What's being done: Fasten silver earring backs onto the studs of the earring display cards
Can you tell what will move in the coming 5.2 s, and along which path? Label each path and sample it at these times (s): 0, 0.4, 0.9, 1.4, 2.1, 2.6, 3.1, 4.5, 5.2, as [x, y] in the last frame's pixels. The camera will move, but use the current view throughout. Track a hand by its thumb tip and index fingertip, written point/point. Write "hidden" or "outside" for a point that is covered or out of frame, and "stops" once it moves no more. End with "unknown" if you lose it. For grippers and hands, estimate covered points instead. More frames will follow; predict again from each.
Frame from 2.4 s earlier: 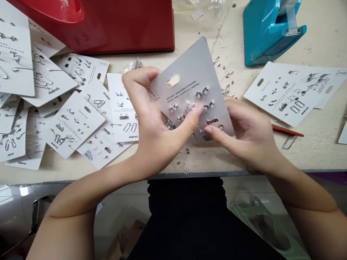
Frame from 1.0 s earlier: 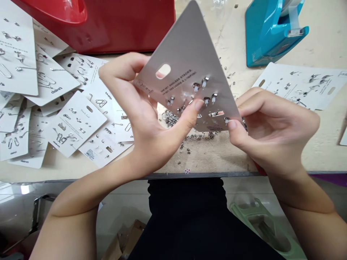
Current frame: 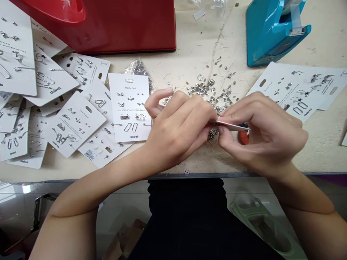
white earring display card: [222, 123] [216, 111] [215, 107] [216, 104] [222, 122] [223, 120] [221, 119] [219, 117] [242, 72]
left hand: [205, 117]/[208, 122] [196, 106]/[205, 108] [193, 102]/[206, 99] [195, 113]/[214, 98] [215, 121]/[211, 123] [211, 120]/[208, 113] [205, 121]/[220, 121] [213, 119]/[213, 119] [196, 99]/[198, 91]
right hand: [221, 123]/[224, 130] [217, 126]/[214, 118] [213, 125]/[211, 123] [220, 125]/[225, 127] [222, 127]/[216, 146] [222, 124]/[205, 142] [225, 124]/[203, 139] [216, 133]/[236, 145] [255, 90]/[278, 81]

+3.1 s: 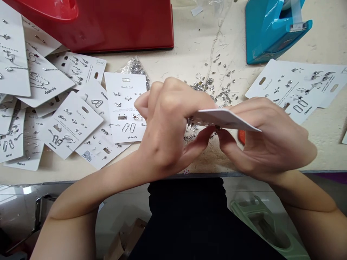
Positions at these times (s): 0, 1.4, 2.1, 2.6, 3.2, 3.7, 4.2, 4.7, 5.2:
white earring display card: [220, 119] [217, 116] [241, 70] [216, 95] [197, 77] [238, 26] [223, 48] [239, 37] [244, 28]
left hand: [204, 121]/[219, 121] [212, 119]/[211, 119] [194, 99]/[196, 90] [177, 102]/[165, 105] [158, 85]/[149, 91] [212, 105]/[197, 90] [210, 110]/[195, 92] [218, 106]/[206, 102] [218, 120]/[210, 102]
right hand: [224, 124]/[202, 139] [215, 133]/[235, 145] [255, 88]/[279, 79] unknown

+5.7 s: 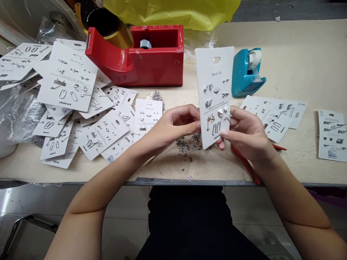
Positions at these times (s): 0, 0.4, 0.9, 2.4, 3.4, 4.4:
white earring display card: [215, 95] [213, 97] [219, 88] [228, 107] [220, 89] [230, 99]
left hand: [211, 124]/[203, 125] [207, 124]/[200, 121] [203, 116]/[198, 106] [193, 120]/[198, 127] [203, 120]/[199, 119] [189, 121]/[195, 126]
right hand: [217, 133]/[214, 118] [216, 133]/[214, 118] [219, 125]/[218, 112] [214, 141]/[209, 145] [218, 138]/[220, 123] [208, 143]/[214, 140]

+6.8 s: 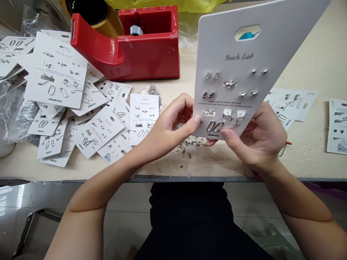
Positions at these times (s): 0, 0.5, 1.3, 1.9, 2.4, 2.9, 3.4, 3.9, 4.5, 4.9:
white earring display card: [239, 72] [235, 71] [235, 73] [217, 69] [215, 67] [220, 74] [230, 77] [231, 76] [226, 71] [235, 81]
left hand: [207, 120]/[197, 120] [209, 125]/[200, 117] [207, 127]/[201, 119] [206, 120]/[194, 114] [206, 118]/[190, 113] [206, 122]/[196, 115] [207, 124]/[200, 116] [205, 121]/[200, 117] [206, 116]/[192, 116] [204, 121]/[199, 120]
right hand: [217, 135]/[228, 126] [229, 122]/[227, 115] [235, 113]/[229, 103] [231, 115]/[230, 110] [233, 112]/[234, 119] [225, 112]/[223, 110] [225, 114]/[226, 120] [225, 116]/[222, 119] [227, 114]/[235, 100] [223, 114]/[220, 109]

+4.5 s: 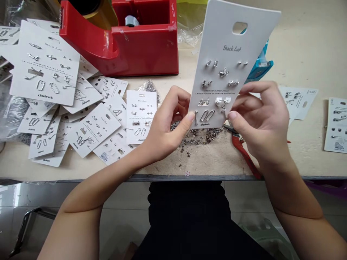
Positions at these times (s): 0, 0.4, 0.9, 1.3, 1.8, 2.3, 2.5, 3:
left hand: [205, 115]/[190, 114] [204, 119]/[198, 118] [202, 119]/[200, 119] [203, 119]/[200, 119] [204, 118]/[199, 118] [209, 117]/[195, 116] [208, 116]/[194, 115] [200, 105]/[191, 109]
right hand: [227, 112]/[235, 98] [222, 113]/[220, 106] [218, 119]/[219, 107] [217, 119]/[216, 110] [216, 123]/[216, 111] [222, 119]/[218, 111] [219, 120]/[215, 112] [229, 109]/[228, 96]

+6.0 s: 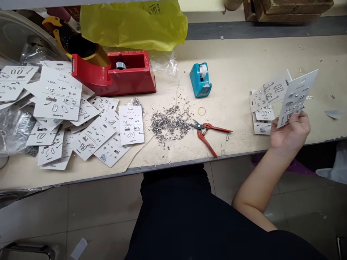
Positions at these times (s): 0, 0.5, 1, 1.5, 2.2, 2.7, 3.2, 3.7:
white earring display card: [297, 97] [297, 85] [269, 93] stops
white earring display card: [270, 91] [237, 107] [235, 108] [234, 97] [195, 107] [206, 121] [196, 125] [235, 101]
right hand: [290, 116]/[296, 110] [290, 102]/[291, 98] [235, 118]/[241, 99] [241, 98]/[243, 98] [201, 106]/[203, 108] [200, 115]/[203, 114] [195, 135]/[207, 133] [241, 113]/[256, 100]

